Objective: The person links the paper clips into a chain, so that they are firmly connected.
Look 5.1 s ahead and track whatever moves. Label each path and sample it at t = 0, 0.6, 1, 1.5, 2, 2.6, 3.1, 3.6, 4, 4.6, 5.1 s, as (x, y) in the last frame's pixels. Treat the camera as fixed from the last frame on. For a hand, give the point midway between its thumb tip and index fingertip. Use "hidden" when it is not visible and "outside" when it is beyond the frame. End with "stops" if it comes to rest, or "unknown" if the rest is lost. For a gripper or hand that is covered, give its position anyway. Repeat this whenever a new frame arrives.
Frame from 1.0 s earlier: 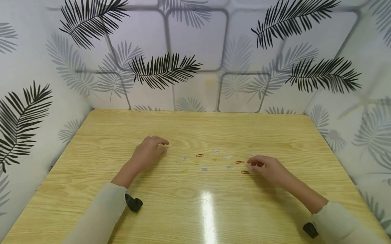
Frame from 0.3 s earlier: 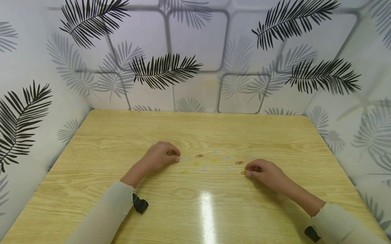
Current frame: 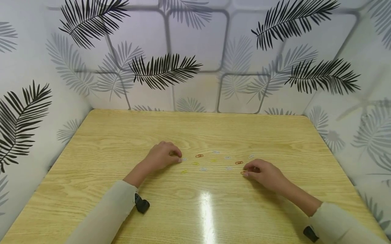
white paper clip: (183, 160) (183, 160) (184, 160) (186, 157) (194, 149) (204, 143) (208, 145) (208, 146) (207, 146) (207, 142) (211, 151)
red paper clip: (244, 173) (243, 173) (243, 173) (244, 169) (237, 150) (224, 140) (211, 144) (211, 144) (211, 145) (215, 142) (212, 147)
left hand: (184, 156) (184, 157) (184, 158) (186, 154) (191, 148) (201, 142) (205, 145) (205, 146) (205, 147) (202, 143) (208, 144)
right hand: (241, 168) (241, 170) (242, 170) (243, 166) (237, 149) (226, 139) (214, 142) (213, 143) (214, 143) (217, 141) (214, 144)

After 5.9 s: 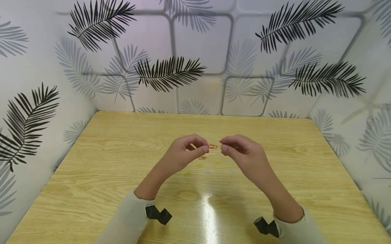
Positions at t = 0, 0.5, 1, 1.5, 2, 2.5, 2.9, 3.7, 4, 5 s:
red paper clip: (213, 146) (210, 146) (210, 147) (210, 147) (210, 148) (212, 149) (215, 150) (216, 152) (217, 152) (219, 158)
red paper clip: (242, 165) (242, 165) (242, 165) (242, 165) (242, 165) (238, 150) (226, 147) (219, 151) (221, 151) (222, 153)
left hand: (208, 147) (205, 146) (206, 147) (206, 148) (206, 148) (207, 148) (210, 150) (212, 152) (213, 151) (218, 153)
right hand: (221, 144) (239, 150) (241, 159) (241, 162) (242, 162) (238, 149) (228, 146) (221, 149) stops

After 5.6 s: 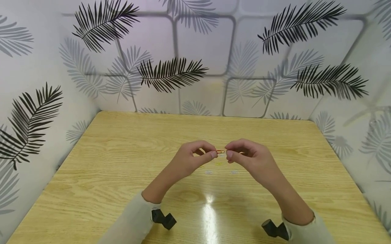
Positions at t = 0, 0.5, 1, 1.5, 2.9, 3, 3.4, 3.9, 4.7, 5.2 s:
white paper clip: hidden hidden (256, 159) (256, 159) (251, 152) (248, 150) (239, 151) (227, 152) (222, 155) (222, 155)
right hand: (225, 150) (240, 144) (251, 154) (251, 156) (249, 151) (247, 149) (240, 149) (229, 150) (223, 151) (223, 152)

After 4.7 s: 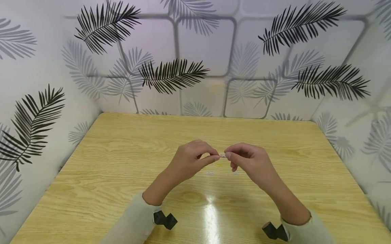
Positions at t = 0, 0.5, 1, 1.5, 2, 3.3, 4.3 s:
right hand: (225, 152) (224, 153) (227, 150) (226, 152) (222, 155) (236, 164) (235, 169)

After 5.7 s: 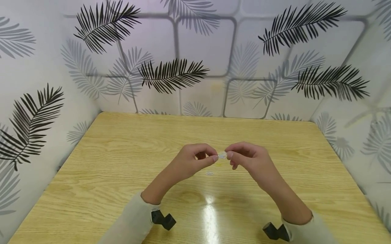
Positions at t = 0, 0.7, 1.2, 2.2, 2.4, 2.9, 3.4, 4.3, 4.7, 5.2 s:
white paper clip: hidden hidden hidden hidden hidden (205, 177) (202, 175) (196, 171) (196, 171) hidden
right hand: (226, 151) (226, 152) (229, 150) (225, 155) (224, 156) (224, 156) (232, 148) (231, 158) (232, 160) (232, 155)

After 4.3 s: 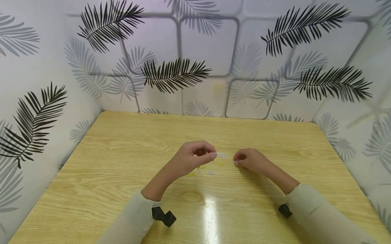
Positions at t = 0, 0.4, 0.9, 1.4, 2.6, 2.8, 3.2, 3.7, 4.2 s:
white paper clip: (235, 162) (235, 163) (235, 158) (231, 146) (224, 155) (224, 155) (223, 155) (224, 156) (225, 157)
right hand: (232, 158) (233, 160) (234, 155) (232, 146) (224, 152) (224, 153) (224, 153) (224, 155) (226, 156)

